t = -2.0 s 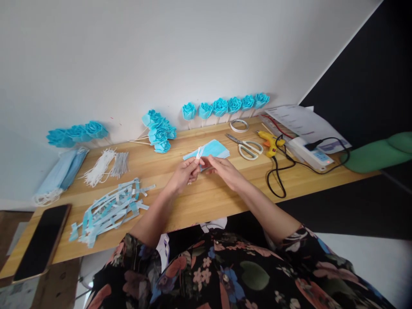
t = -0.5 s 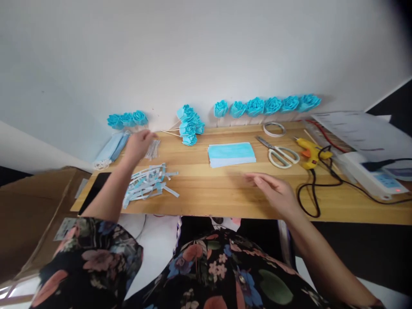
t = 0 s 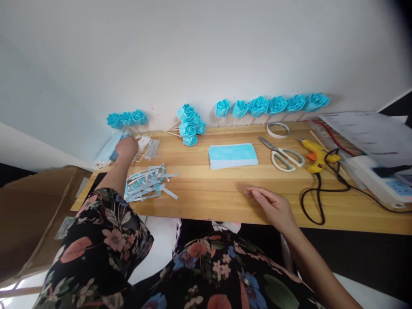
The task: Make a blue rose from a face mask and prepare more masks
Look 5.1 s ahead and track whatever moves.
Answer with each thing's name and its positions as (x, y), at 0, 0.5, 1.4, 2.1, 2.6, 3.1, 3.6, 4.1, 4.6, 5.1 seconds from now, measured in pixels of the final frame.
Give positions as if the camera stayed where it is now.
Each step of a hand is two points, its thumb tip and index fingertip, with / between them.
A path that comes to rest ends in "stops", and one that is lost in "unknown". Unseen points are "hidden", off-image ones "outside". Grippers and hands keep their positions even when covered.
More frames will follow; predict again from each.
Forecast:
left hand: (137, 140)/(134, 143) (140, 140)/(138, 143) (144, 156)/(143, 155) (147, 149)/(147, 149) unknown
right hand: (252, 191)/(246, 191) (251, 192)/(245, 193) (251, 193)/(245, 193) (250, 193)/(244, 192) (250, 193)/(244, 192) (251, 192)/(243, 192) (253, 148)/(259, 146) (239, 159)/(237, 152) (240, 159)/(250, 132) (243, 159)/(242, 141)

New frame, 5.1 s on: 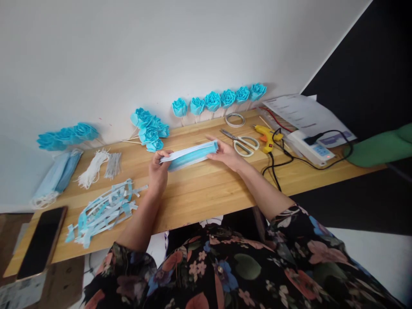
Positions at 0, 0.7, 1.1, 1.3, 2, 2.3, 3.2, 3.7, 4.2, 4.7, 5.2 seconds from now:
stack of trimmed blue face masks: (191, 155) (195, 165) (197, 158) (193, 155) (186, 141) (186, 152) (182, 154) (186, 152) (187, 158) (188, 155) (189, 161)
left hand: (172, 158)/(168, 159) (189, 168)/(184, 161) (187, 167)/(183, 156) (182, 161)/(181, 156) (183, 165)/(181, 155) (191, 167)/(189, 160) (188, 164)/(187, 161) (187, 164)/(185, 164) (185, 162)/(184, 158) (187, 164)/(184, 163) (189, 165)/(188, 165)
right hand: (207, 156)/(204, 137) (206, 160)/(201, 153) (210, 152)/(209, 144) (211, 155)/(206, 145) (194, 146)/(194, 145) (191, 162)/(191, 156) (194, 165)/(192, 162) (194, 163)/(198, 168) (193, 163)/(195, 162) (192, 163)/(198, 165) (194, 164)/(196, 165)

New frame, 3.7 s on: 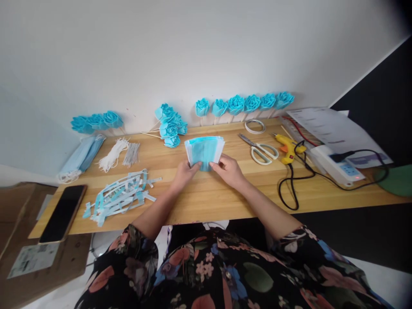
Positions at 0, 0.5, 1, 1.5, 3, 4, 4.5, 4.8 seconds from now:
stack of trimmed blue face masks: (204, 151) (205, 157) (205, 153) (206, 160) (207, 161) (210, 154) stops
left hand: (203, 162)/(200, 163) (201, 161)/(199, 157) (203, 163)/(200, 161) (205, 164)/(202, 164) (200, 159)/(199, 153) (204, 163)/(201, 159) stops

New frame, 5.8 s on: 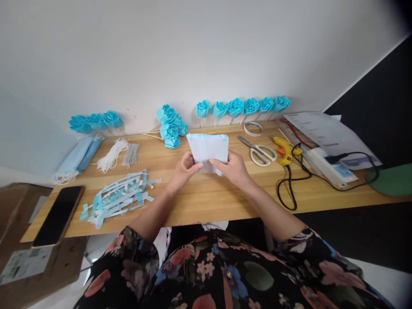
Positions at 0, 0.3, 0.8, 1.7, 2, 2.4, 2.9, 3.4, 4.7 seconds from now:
stack of trimmed blue face masks: (209, 151) (207, 150) (213, 150) (211, 152) (195, 141) (203, 142) (205, 153) stops
left hand: (198, 161)/(201, 154) (200, 161)/(197, 158) (202, 162)/(200, 164) (202, 161)/(198, 163) (193, 157)/(192, 158) (202, 164)/(203, 155) (205, 164)/(196, 154) (199, 160)/(197, 158) (202, 159)/(200, 153)
right hand: (210, 159)/(212, 158) (210, 160)/(210, 155) (212, 162)/(215, 167) (210, 164)/(209, 164) (222, 158)/(218, 148) (208, 152)/(202, 151) (212, 161)/(210, 159) (214, 160)/(215, 165) (212, 163)/(215, 163)

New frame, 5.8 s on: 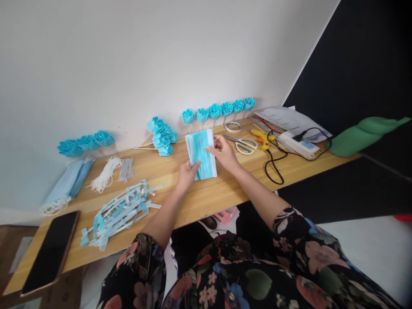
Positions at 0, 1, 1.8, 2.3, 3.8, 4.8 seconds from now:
stack of trimmed blue face masks: (202, 154) (196, 159) (194, 149) (194, 154) stops
left hand: (203, 160)/(200, 161) (201, 162)/(198, 161) (194, 155)/(192, 157) (195, 159)/(193, 161) (194, 159)/(192, 164) unknown
right hand: (206, 148)/(209, 141) (207, 151)/(207, 161) (210, 137)/(204, 137) (204, 144)/(207, 152) (205, 143)/(208, 147) (204, 151)/(202, 156)

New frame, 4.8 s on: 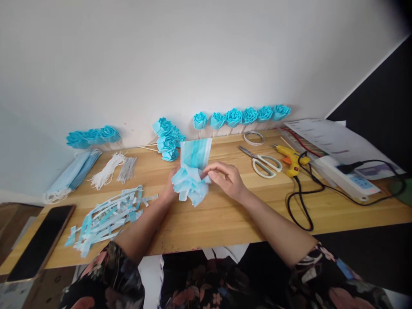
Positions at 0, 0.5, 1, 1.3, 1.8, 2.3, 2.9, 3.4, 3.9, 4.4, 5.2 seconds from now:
stack of trimmed blue face masks: (194, 169) (199, 176) (195, 172) (194, 161) (197, 168) (198, 168) (199, 160) (199, 163) (197, 167) (196, 172) (208, 160)
right hand: (208, 171)/(205, 175) (208, 164)/(209, 163) (210, 166)/(209, 171) (203, 178)/(207, 142) (206, 166)/(204, 165) (209, 165)/(207, 164) (207, 166)/(205, 161) (208, 167)/(205, 157) (207, 169)/(204, 162) (203, 169)/(202, 170) (219, 152)/(214, 152)

